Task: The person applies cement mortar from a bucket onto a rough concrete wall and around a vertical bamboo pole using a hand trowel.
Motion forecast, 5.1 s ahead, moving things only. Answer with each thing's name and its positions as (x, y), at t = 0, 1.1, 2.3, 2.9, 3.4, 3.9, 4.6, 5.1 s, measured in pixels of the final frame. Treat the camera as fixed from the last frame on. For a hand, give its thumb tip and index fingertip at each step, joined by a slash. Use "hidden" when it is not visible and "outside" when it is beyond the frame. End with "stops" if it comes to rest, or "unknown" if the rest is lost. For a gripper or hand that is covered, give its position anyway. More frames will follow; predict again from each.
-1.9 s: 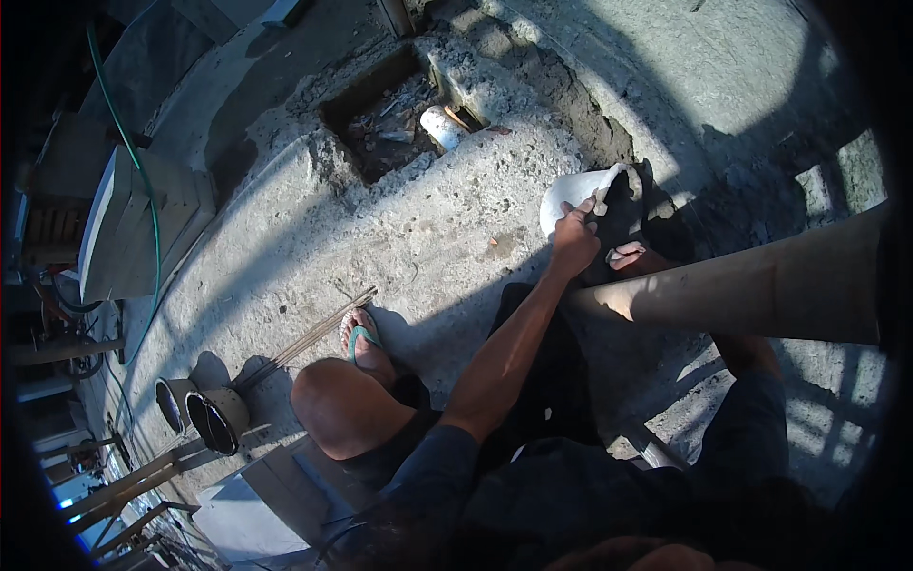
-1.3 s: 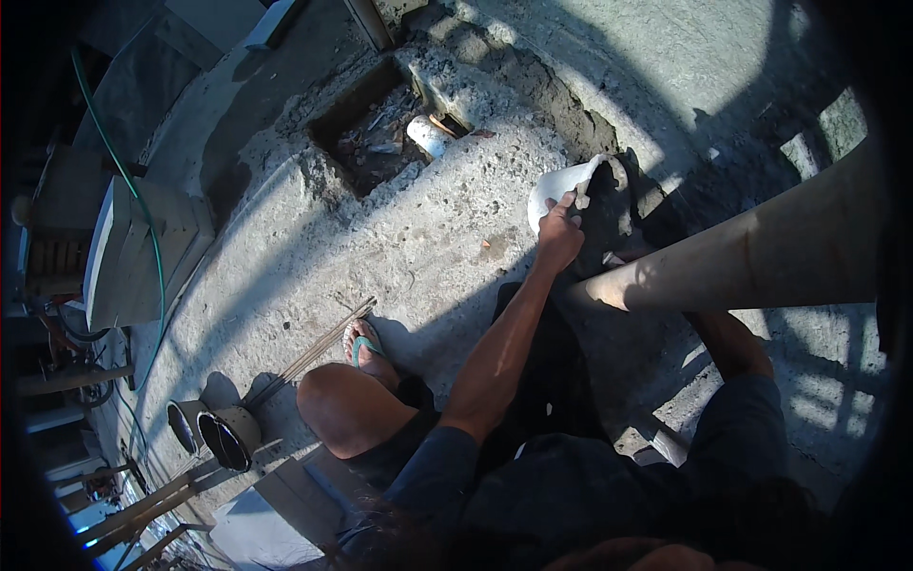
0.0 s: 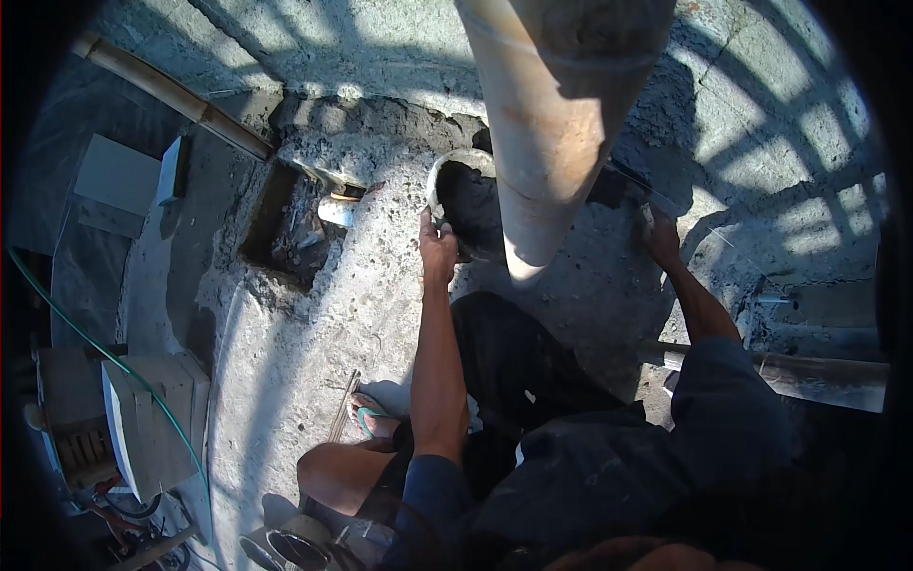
white mortar bucket: (468, 204) (469, 217) (453, 229) (467, 206) (477, 213) (475, 215) (482, 205) (474, 197)
metal hand trowel: (635, 190) (500, 198) (595, 192) (613, 209) (497, 218) (508, 203) (513, 231) (608, 244)
left hand: (448, 227)/(432, 209) (474, 233)/(451, 214) (450, 237)/(435, 217) (462, 238)/(442, 210) (468, 243)/(449, 214) (481, 233)/(464, 207) (476, 228)/(457, 207) (458, 226)/(447, 206)
right hand: (647, 223)/(647, 206) (533, 192)/(535, 184) (618, 218)/(612, 213) (619, 238)/(624, 216) (522, 213)/(510, 203) (539, 203)/(536, 200) (532, 238)/(536, 239) (595, 232)/(594, 243)

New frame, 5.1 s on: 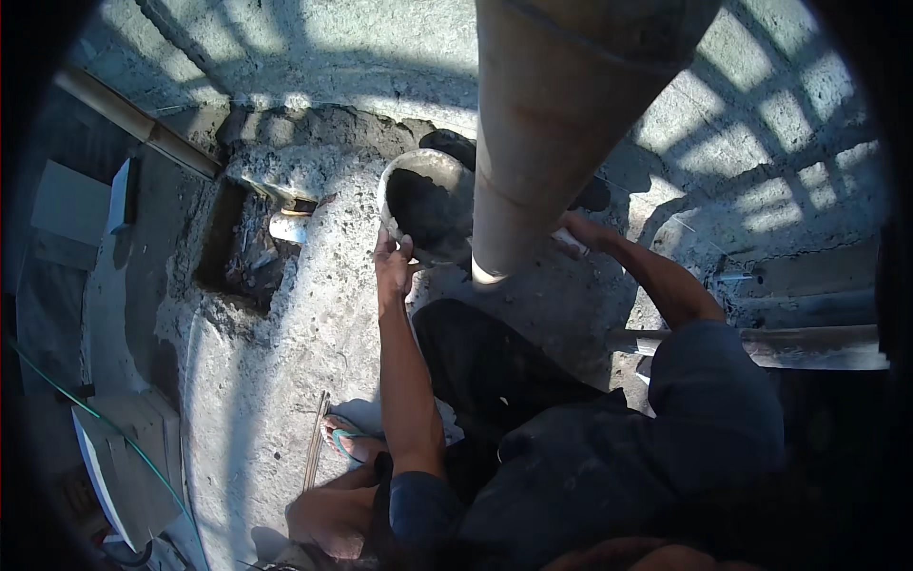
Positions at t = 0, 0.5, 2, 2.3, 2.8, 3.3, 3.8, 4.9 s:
white mortar bucket: (427, 206) (409, 234) (444, 210) (429, 214) (406, 226) (399, 231) (402, 238) (388, 230)
metal hand trowel: (566, 240) (618, 206) (472, 231) (455, 245) (492, 149) (437, 178) (421, 209) (402, 155)
left hand: (413, 237)/(399, 217) (410, 238)/(391, 222) (441, 238)/(423, 218) (422, 254)/(400, 237) (384, 270)/(362, 258) (396, 264)/(374, 246) (410, 265)/(385, 240) (373, 277)/(348, 267)
right hand: (553, 230)/(552, 241) (629, 226)/(632, 211) (500, 221)/(501, 219) (503, 236)/(500, 240) (497, 160)/(492, 153) (479, 203)/(471, 190) (453, 224)/(443, 211) (421, 172)/(412, 182)

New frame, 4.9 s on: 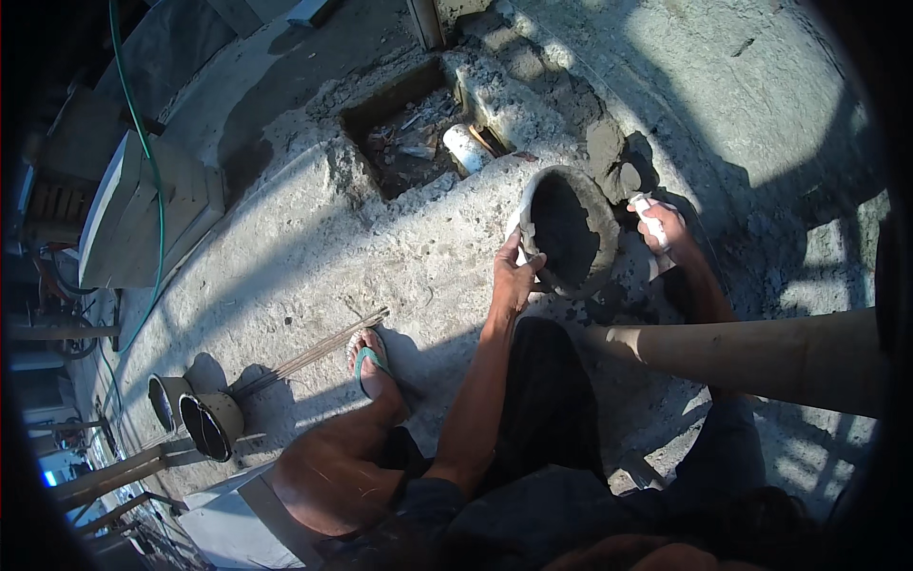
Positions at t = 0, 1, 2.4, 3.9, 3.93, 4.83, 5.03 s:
white mortar bucket: (565, 231) (476, 234) (468, 258) (405, 184) stops
metal hand trowel: (628, 186) (675, 378) (481, 283) (503, 72) (509, 78) (498, 54) (487, 55)
left hand: (529, 260)/(510, 231) (445, 244)/(439, 207) (435, 273)/(437, 245) (342, 144)/(349, 132) (319, 135)/(326, 120) (260, 109)/(274, 93) (261, 106)/(274, 95)
right hand: (631, 213)/(616, 213) (653, 414)/(658, 406) (486, 298)/(492, 295) (496, 84)/(507, 81) (500, 93)/(510, 94) (476, 50)/(476, 55) (466, 58)/(471, 61)

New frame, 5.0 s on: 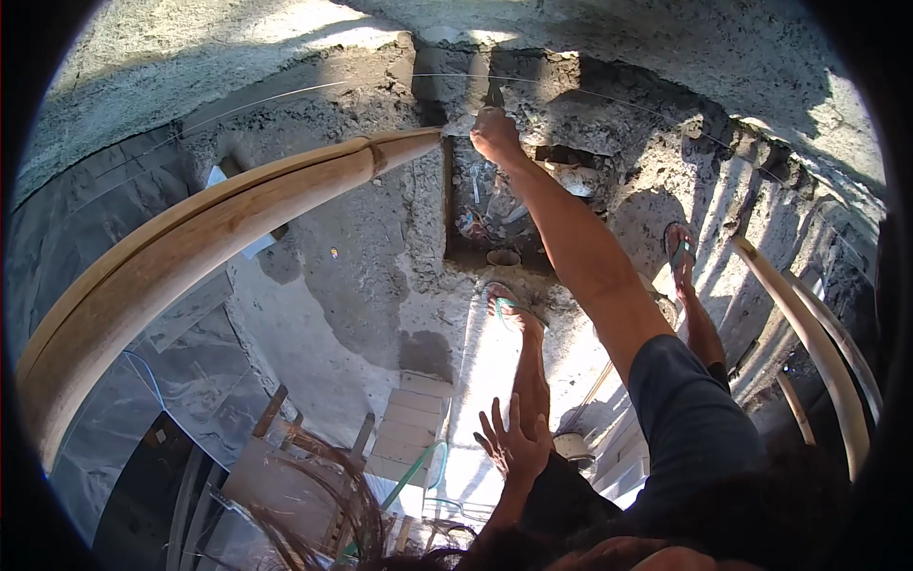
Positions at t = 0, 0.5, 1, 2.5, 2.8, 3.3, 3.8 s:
white mortar bucket: (625, 325) (625, 325) (642, 317) (648, 306) (645, 363) (650, 337) (640, 285)
metal hand trowel: (486, 103) (670, 145) (710, 291) (662, 243) (646, 296) (622, 338) (640, 316)
left hand: (543, 421)/(514, 399) (553, 413)/(524, 389) (619, 315)/(611, 296) (602, 363)/(587, 324) (605, 408)/(604, 391) (603, 396)/(590, 394) (608, 349)/(595, 321)
right hand: (479, 130)/(484, 126) (674, 180)/(683, 173) (710, 337)/(714, 326) (676, 287)/(679, 267) (674, 317)/(673, 298) (641, 366)/(636, 349) (664, 335)/(664, 343)

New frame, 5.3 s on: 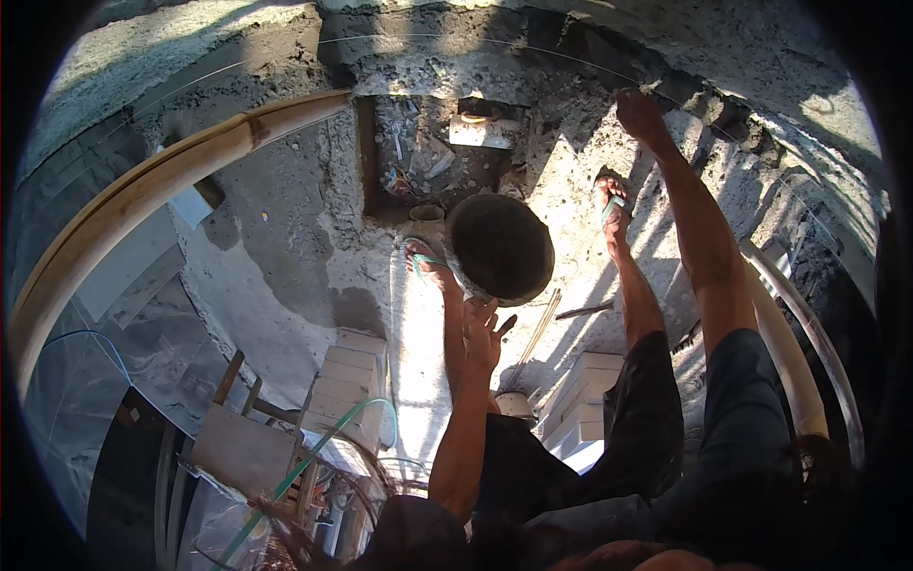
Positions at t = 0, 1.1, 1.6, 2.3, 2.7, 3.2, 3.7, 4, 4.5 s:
white mortar bucket: (501, 250) (488, 266) (523, 235) (536, 236) (517, 238) (522, 228) (532, 221) (517, 220) (514, 244)
metal hand trowel: (616, 79) (538, 63) (684, 116) (651, 100) (728, 148) (705, 123) (773, 166) (753, 142) (698, 101)
left hand: (492, 304)/(481, 299) (475, 311)/(475, 305) (511, 294)/(498, 274) (532, 289)/(510, 269) (523, 289)/(496, 265) (520, 279)/(497, 256) (524, 277)/(510, 248) (521, 274)/(500, 254) (534, 286)/(504, 266)
right hand: (614, 99)/(617, 95) (553, 92)/(560, 89) (679, 130)/(685, 134) (653, 109)/(645, 127) (740, 167)/(731, 170) (715, 148)/(715, 151) (768, 181)/(762, 187) (750, 159)/(746, 168) (676, 117)/(677, 116)

